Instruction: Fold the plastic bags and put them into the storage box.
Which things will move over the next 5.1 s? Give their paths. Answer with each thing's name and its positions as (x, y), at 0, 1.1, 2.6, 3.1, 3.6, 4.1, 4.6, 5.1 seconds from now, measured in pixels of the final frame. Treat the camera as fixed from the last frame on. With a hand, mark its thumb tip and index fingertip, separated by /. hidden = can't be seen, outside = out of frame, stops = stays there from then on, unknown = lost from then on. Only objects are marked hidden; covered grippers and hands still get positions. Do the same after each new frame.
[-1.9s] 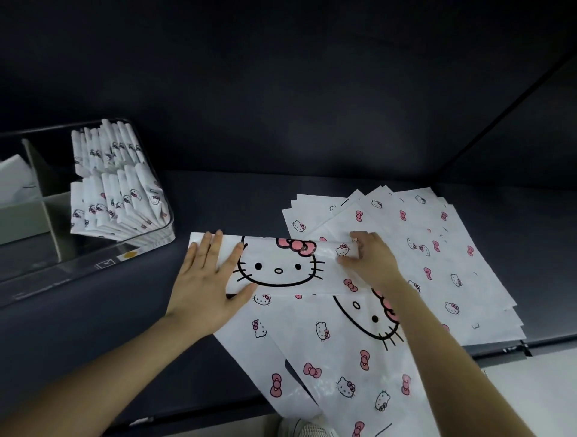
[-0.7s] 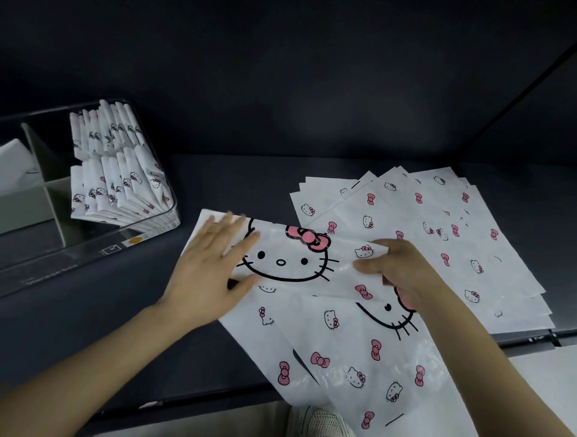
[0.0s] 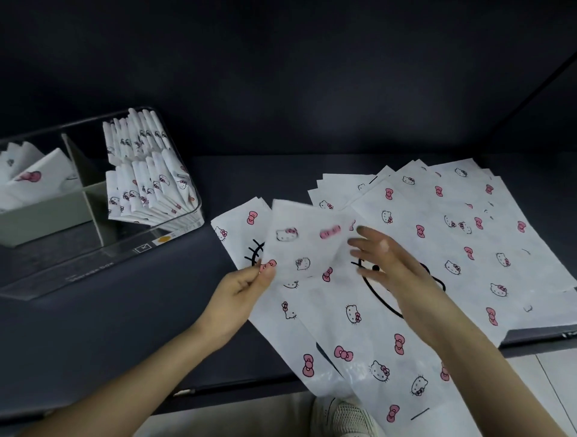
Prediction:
white Hello Kitty plastic bag: (298, 241) (270, 254) (268, 258) (268, 260) (269, 260) (263, 258) (267, 245) (263, 241)
left hand: (275, 264)/(265, 299) (248, 265)/(239, 242) (274, 289)/(266, 249) (273, 295)/(270, 241) (276, 295)/(268, 244) (264, 299)/(263, 272) (242, 251)/(242, 260) (238, 236)/(230, 235)
right hand: (368, 235)/(350, 231) (291, 248)/(310, 263) (290, 247)/(300, 259) (319, 270)/(332, 245) (305, 227)/(306, 203) (280, 285)/(281, 280) (278, 250)/(277, 237) (287, 223)/(302, 237)

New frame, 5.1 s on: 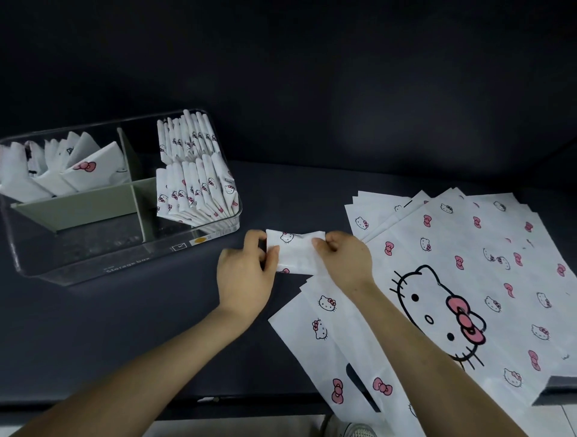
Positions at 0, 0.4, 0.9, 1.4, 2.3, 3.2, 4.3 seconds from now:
white Hello Kitty plastic bag: (297, 252) (300, 253) (300, 255) (303, 253) (276, 220) (125, 118) (94, 162)
left hand: (273, 245)/(265, 243) (288, 259)/(286, 239) (284, 261)/(285, 236) (287, 260)/(284, 242) (259, 209)/(261, 215) (71, 162)/(87, 174) (40, 176)/(61, 162)
right hand: (320, 237)/(336, 253) (316, 235)/(327, 246) (323, 230)/(326, 209) (316, 254)/(329, 259) (250, 262)/(260, 216) (115, 89)/(103, 109) (62, 150)/(66, 143)

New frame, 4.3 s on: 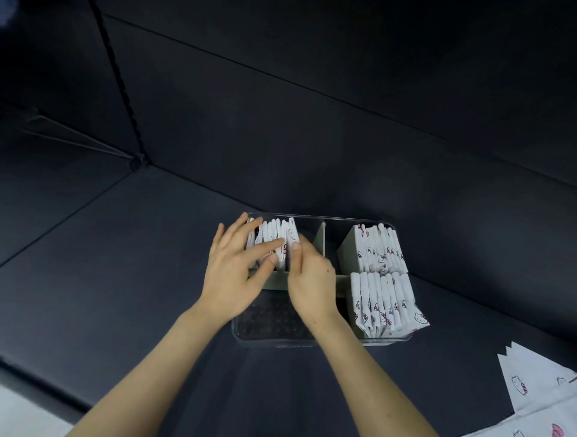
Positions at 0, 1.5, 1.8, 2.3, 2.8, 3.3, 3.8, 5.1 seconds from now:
white Hello Kitty plastic bag: (292, 241) (306, 241) (316, 250) stops
white Hello Kitty plastic bag: (545, 425) (545, 425) (545, 425) (545, 425) outside outside outside outside
left hand: (274, 255)/(282, 242) (278, 236)/(278, 223) (397, 313)/(397, 303) (470, 436)/(460, 424) (462, 430)/outside outside (424, 360)/(417, 383) outside/(451, 414)
right hand: (295, 239)/(289, 227) (300, 242)/(302, 222) (472, 339)/(458, 320) outside outside outside outside outside

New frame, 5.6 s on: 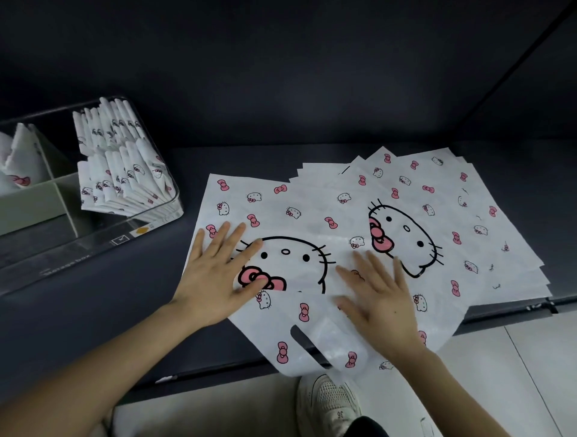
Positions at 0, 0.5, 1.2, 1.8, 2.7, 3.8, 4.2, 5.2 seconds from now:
white Hello Kitty plastic bag: (285, 237) (282, 237) (276, 247) (289, 237) (290, 237) (291, 237) (290, 236) (273, 211)
left hand: (264, 275)/(257, 239) (234, 295)/(246, 240) (204, 264)/(215, 265) (204, 218)/(194, 234) (255, 243)/(252, 219) (268, 251)/(252, 214) (268, 250)/(256, 212) (260, 238)/(251, 265)
right hand: (339, 285)/(340, 265) (323, 283)/(327, 280) (339, 259)/(338, 269) (360, 229)/(383, 244) (360, 226)/(378, 243) (348, 230)/(358, 206) (348, 234)/(357, 230) (296, 225)/(295, 221)

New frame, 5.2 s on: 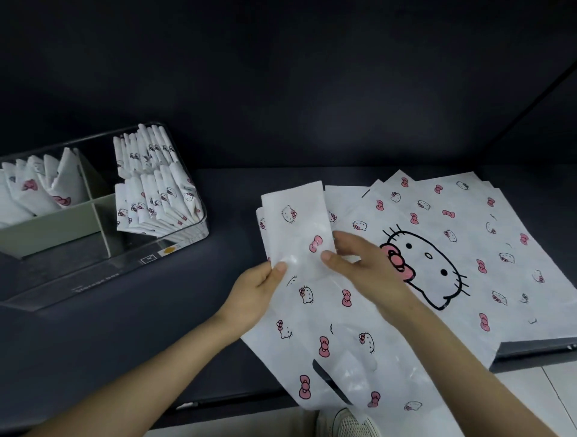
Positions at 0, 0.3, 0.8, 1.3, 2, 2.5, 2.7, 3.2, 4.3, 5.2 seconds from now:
white Hello Kitty plastic bag: (298, 234) (299, 245) (297, 248) (295, 249) (297, 252) (296, 236) (298, 229) (291, 230) (297, 233) (290, 225)
left hand: (284, 262)/(274, 289) (287, 265)/(285, 261) (278, 269)/(277, 254) (284, 270)/(283, 251) (289, 274)/(286, 252) (286, 264)/(288, 242) (274, 233)/(273, 252) (272, 228)/(263, 246) (274, 244)/(281, 223) (267, 222)/(274, 199)
right hand: (322, 250)/(320, 246) (323, 252)/(343, 272) (318, 243)/(327, 256) (318, 241)/(329, 257) (322, 285)/(323, 275) (327, 239)/(325, 249) (319, 227)/(319, 226) (315, 221)/(324, 240) (318, 229)/(325, 238) (306, 224)/(313, 208)

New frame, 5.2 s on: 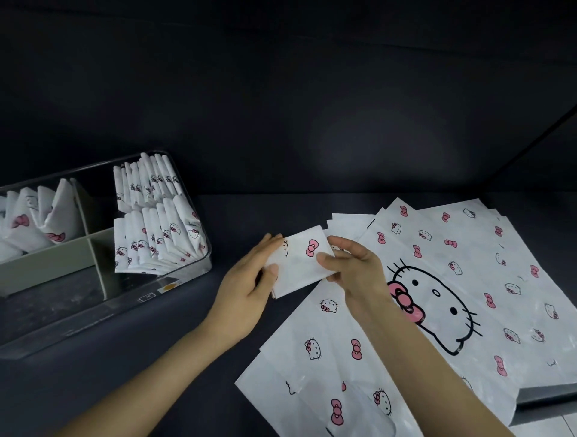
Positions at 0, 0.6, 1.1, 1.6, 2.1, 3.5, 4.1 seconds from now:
white Hello Kitty plastic bag: (299, 260) (232, 269) (145, 284) (74, 190) (40, 193) (57, 215) hidden
white Hello Kitty plastic bag: (424, 315) (424, 315) (424, 315) (424, 315) (424, 315) (424, 315) (354, 311)
left hand: (276, 259)/(284, 234) (210, 268)/(222, 252) (126, 243)/(135, 250) (32, 206)/(53, 211) (0, 214)/(36, 196) (282, 332)/(288, 313) (243, 333)/(273, 290)
right hand: (316, 259)/(323, 241) (249, 272)/(235, 271) (154, 241)/(160, 239) (74, 144)/(85, 153) (36, 150)/(50, 158) (319, 341)/(334, 327) (322, 334)/(317, 342)

